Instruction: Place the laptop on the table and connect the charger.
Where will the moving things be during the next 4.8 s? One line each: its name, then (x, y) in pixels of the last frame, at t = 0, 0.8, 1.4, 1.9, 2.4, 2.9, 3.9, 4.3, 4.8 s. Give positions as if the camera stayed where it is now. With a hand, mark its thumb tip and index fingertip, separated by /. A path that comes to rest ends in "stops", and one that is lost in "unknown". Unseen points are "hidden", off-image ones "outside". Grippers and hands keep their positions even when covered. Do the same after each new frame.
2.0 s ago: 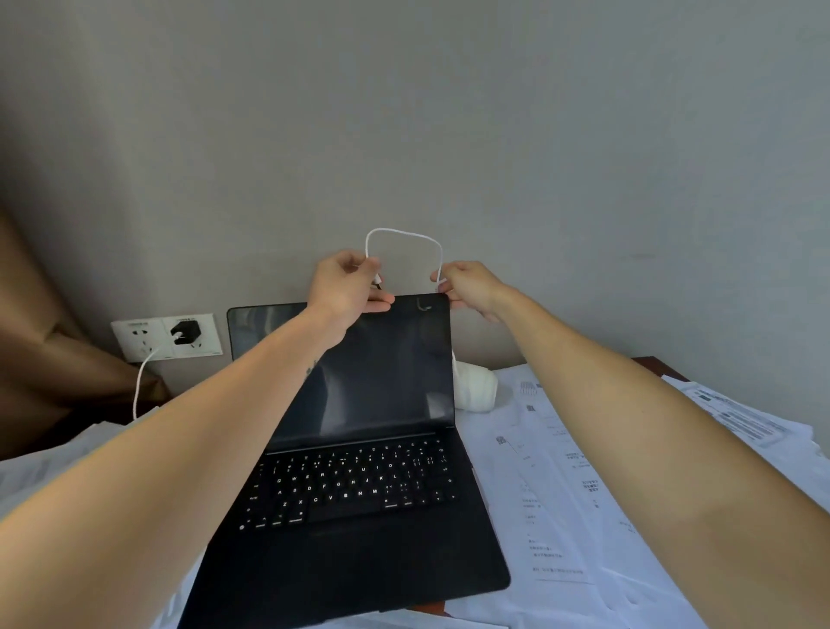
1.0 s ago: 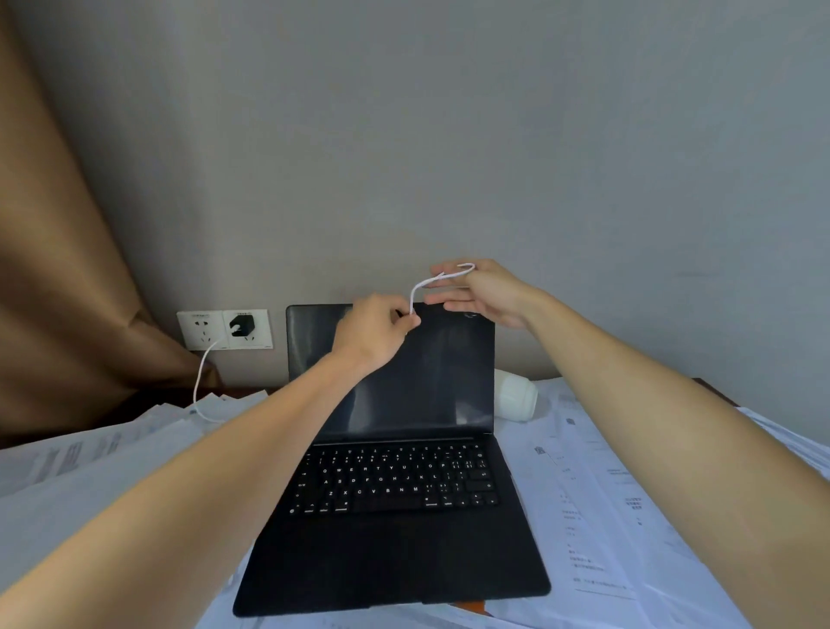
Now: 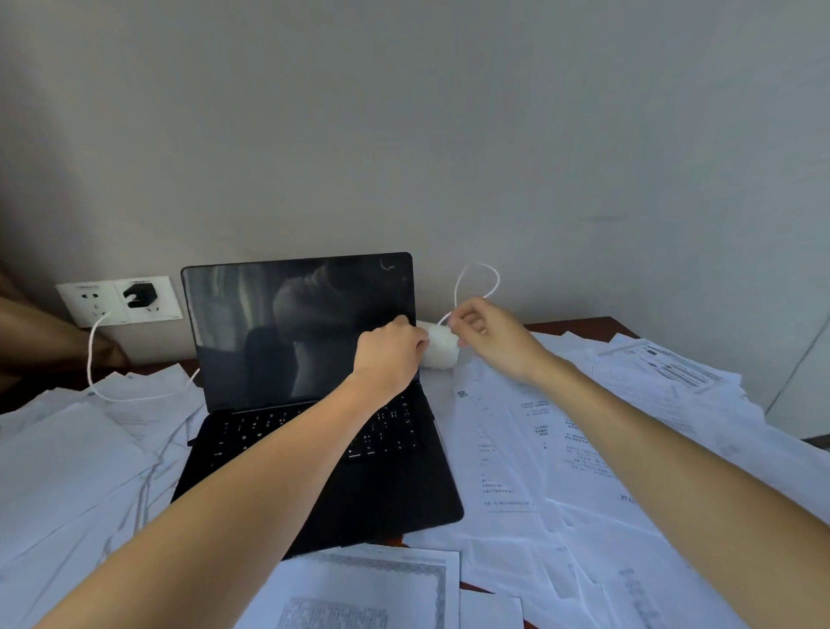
white charging cable: (480, 267) (514, 357) (510, 355) (528, 361) stops
left hand: (420, 334)/(417, 342) (428, 386)/(429, 380) (417, 399)/(421, 389) (413, 406)/(415, 394) stops
right hand: (452, 321)/(452, 324) (436, 385)/(435, 381) (442, 394)/(442, 387) (439, 393)/(435, 391) (439, 396)/(435, 395) (440, 398)/(433, 398) (436, 396)/(434, 397) (443, 393)/(434, 393) (449, 393)/(435, 391)

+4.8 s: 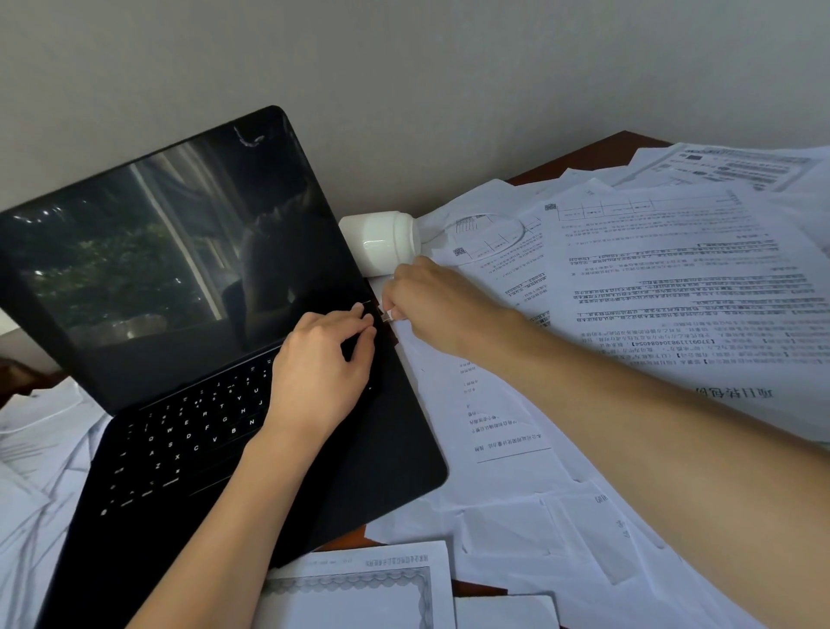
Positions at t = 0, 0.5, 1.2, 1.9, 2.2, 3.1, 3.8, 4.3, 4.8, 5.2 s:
white charging cable: (512, 222) (511, 221) (473, 212) (458, 193) (453, 189) (447, 189) (451, 193) outside stops
left hand: (363, 333)/(371, 322) (364, 331)/(373, 321) (363, 333)/(371, 321) (364, 333)/(372, 320) (364, 333)/(372, 321) (366, 332)/(374, 320) (368, 331)/(374, 322) (362, 353)/(364, 318) (165, 538)/(178, 472) outside
right hand: (411, 302)/(393, 304) (403, 309)/(392, 309) (394, 300)/(387, 309) (399, 308)/(396, 307) (398, 310)/(397, 313) (399, 315)/(396, 301) (405, 306)/(402, 312) (404, 322)/(395, 305) (284, 457)/(270, 428) outside

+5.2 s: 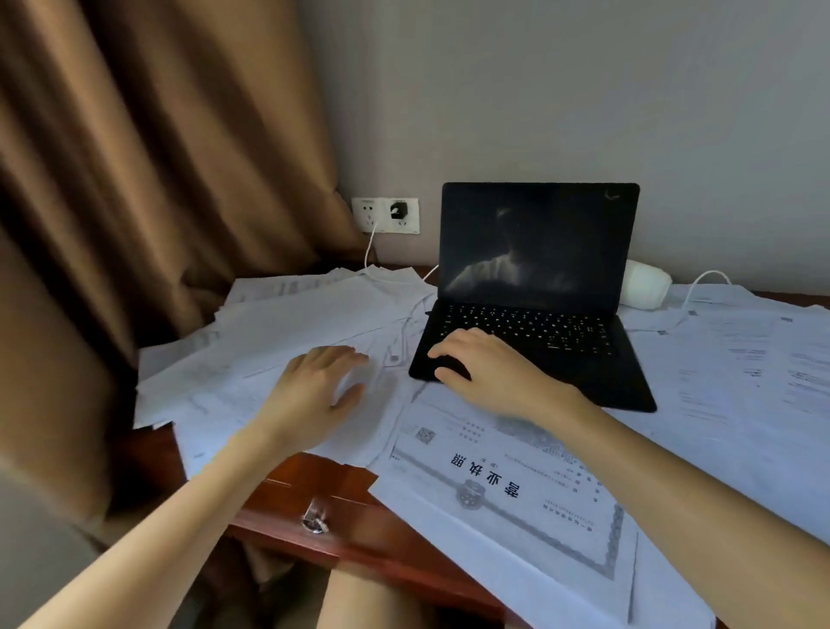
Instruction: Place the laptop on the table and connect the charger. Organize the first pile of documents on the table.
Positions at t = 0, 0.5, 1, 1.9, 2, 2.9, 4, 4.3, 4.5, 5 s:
stack of white papers: (285, 340) (285, 340) (320, 342) (328, 357) (326, 356) (317, 351) (385, 329) (386, 324) (387, 329) (390, 339)
left hand: (358, 386)/(363, 364) (275, 393)/(255, 351) (289, 402)/(280, 375) (318, 370)/(300, 351) (316, 373)/(301, 354) (312, 369)/(321, 355) (249, 303)/(224, 291) (252, 306)/(248, 315) (253, 300)/(268, 320) (280, 369)/(292, 348)
right hand: (438, 367)/(429, 349) (341, 385)/(326, 346) (346, 378)/(331, 342) (363, 367)/(339, 346) (364, 361)/(346, 339) (369, 312)/(364, 322) (415, 314)/(409, 305) (418, 310)/(414, 303) (418, 308)/(414, 302) (421, 302)/(422, 293)

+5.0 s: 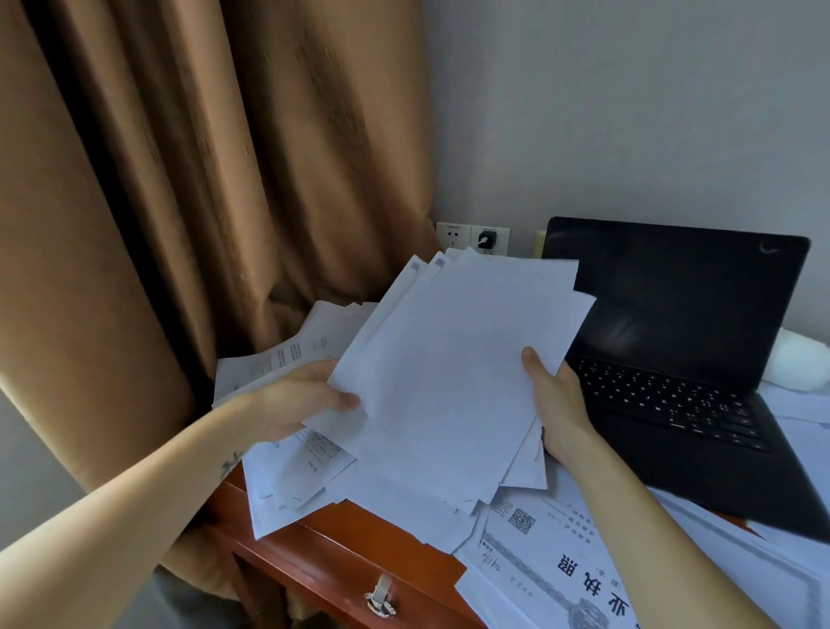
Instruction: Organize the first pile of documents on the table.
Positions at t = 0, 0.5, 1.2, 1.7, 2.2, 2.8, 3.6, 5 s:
stack of white papers: (454, 370) (450, 382) (424, 250) (391, 326) (398, 326) (336, 387) (241, 436) (270, 489)
printed text sheet: (360, 337) (360, 337) (360, 337) (360, 337) (360, 337) (360, 337) (391, 379) (299, 439)
left hand: (361, 407)/(374, 383) (381, 359)/(374, 363) (332, 313)/(331, 289) (322, 300)/(320, 282) (327, 347)/(336, 318) (269, 424)/(266, 391) (158, 491)/(161, 461) (215, 507)/(220, 486)
right hand: (524, 352)/(524, 340) (509, 378)/(505, 344) (493, 308)/(505, 284) (461, 307)/(458, 298) (465, 343)/(457, 323) (430, 380)/(419, 370) (416, 428)/(406, 412) (402, 434)/(377, 431)

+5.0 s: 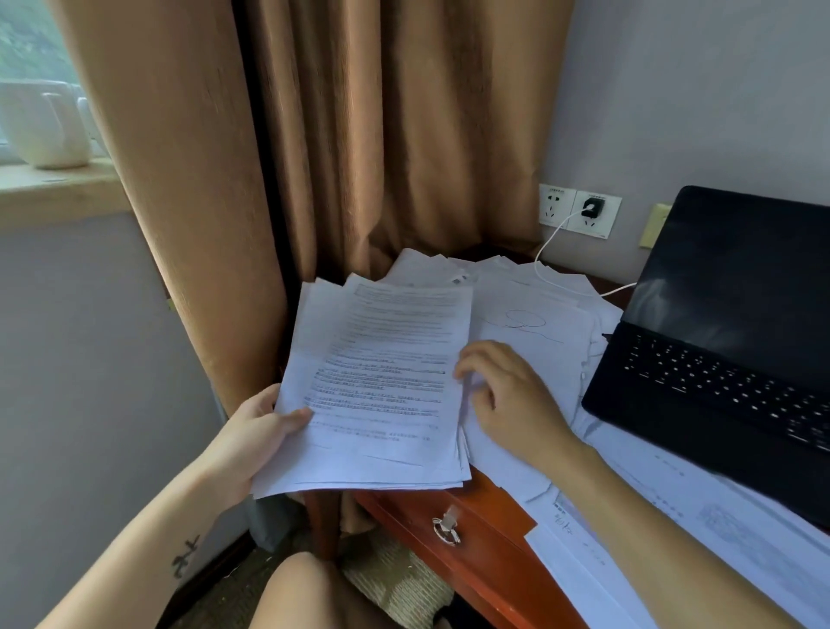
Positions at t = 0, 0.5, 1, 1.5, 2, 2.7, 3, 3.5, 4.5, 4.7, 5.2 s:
stack of white papers: (357, 409) (350, 401) (351, 399) (357, 406) (372, 397) (356, 378) (357, 377) (360, 381) (365, 376) (370, 375) (393, 373)
printed text sheet: (389, 370) (368, 356) (369, 354) (362, 355) hidden hidden hidden hidden hidden hidden hidden
sheet with pen scribble: (529, 340) (514, 348) (515, 341) (500, 317) (370, 394) (346, 382) (344, 381) (349, 384) (356, 379) (361, 378) (385, 378)
bunch of printed pages: hidden hidden hidden hidden (502, 321) (483, 337) (488, 333) (515, 352) (608, 310) (659, 302) (624, 324)
left hand: (311, 413)/(316, 397) (293, 404)/(298, 385) (293, 403)/(300, 384) (298, 409)/(306, 387) (322, 399)/(317, 395) (287, 400)/(293, 378) (286, 401)/(290, 380) (295, 403)/(297, 383) (302, 399)/(305, 376) (305, 401)/(308, 377) (329, 398)/(333, 374)
right hand: (485, 385)/(461, 377) (500, 359)/(576, 324) (542, 348)/(565, 347) (545, 349)/(548, 331) (460, 349)/(460, 358) (490, 352)/(554, 330) (506, 342)/(531, 334) (541, 355)/(547, 346) (636, 349)/(640, 321) (676, 347)/(679, 326) (659, 364)/(656, 345)

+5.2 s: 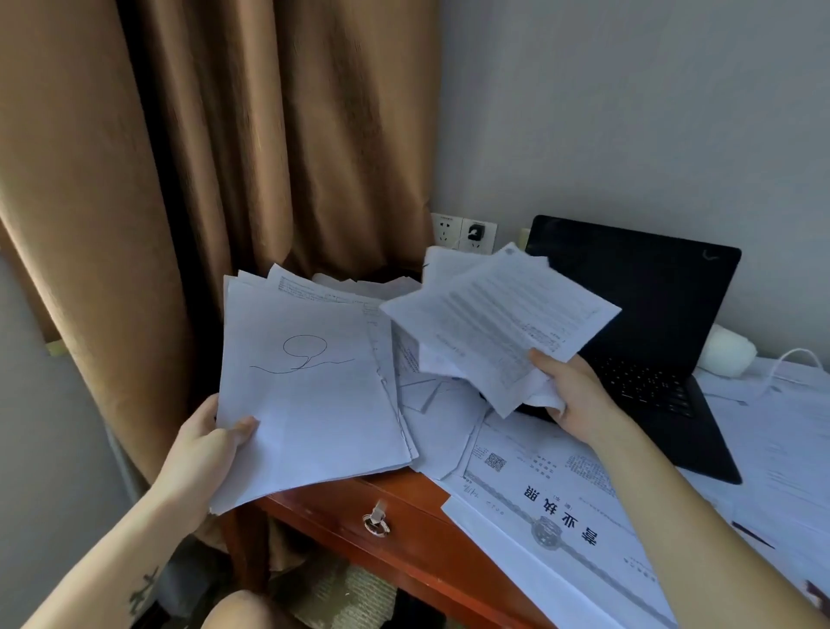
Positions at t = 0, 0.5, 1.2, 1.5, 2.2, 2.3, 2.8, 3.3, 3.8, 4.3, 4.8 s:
stack of white papers: (314, 389) (309, 413) (273, 409) (271, 411) (286, 421) (283, 418) (278, 415) (276, 410) (280, 410) stops
sheet with pen scribble: (306, 393) (264, 422) hidden hidden hidden hidden hidden hidden hidden hidden hidden
bunch of printed pages: (501, 324) (391, 397) (278, 397) (277, 400) (294, 409) (290, 405) (282, 401) (281, 394) (284, 396) (287, 397) (292, 395)
few printed document sheets: (409, 357) (406, 352) (403, 346) (396, 346) (422, 339) (430, 341) (442, 348) (491, 380) (452, 370) (445, 363) (436, 359)
left hand: (251, 421)/(254, 398) (263, 424)/(274, 407) (221, 433)/(218, 404) (216, 440)/(212, 408) (227, 452)/(226, 422) (223, 451)/(225, 419) (216, 442)/(217, 416) (221, 430)/(220, 404) (226, 430)/(223, 404) (232, 432)/(230, 409) (239, 429)/(236, 406)
right hand: (528, 352)/(526, 339) (447, 369)/(439, 354) (415, 383)/(424, 343) (426, 379)/(414, 354) (496, 347)/(476, 336) (490, 342)/(477, 339) (486, 352)/(497, 342) (535, 340)/(554, 295) (485, 332)/(523, 328) (450, 358)/(504, 342) (436, 338)/(487, 316)

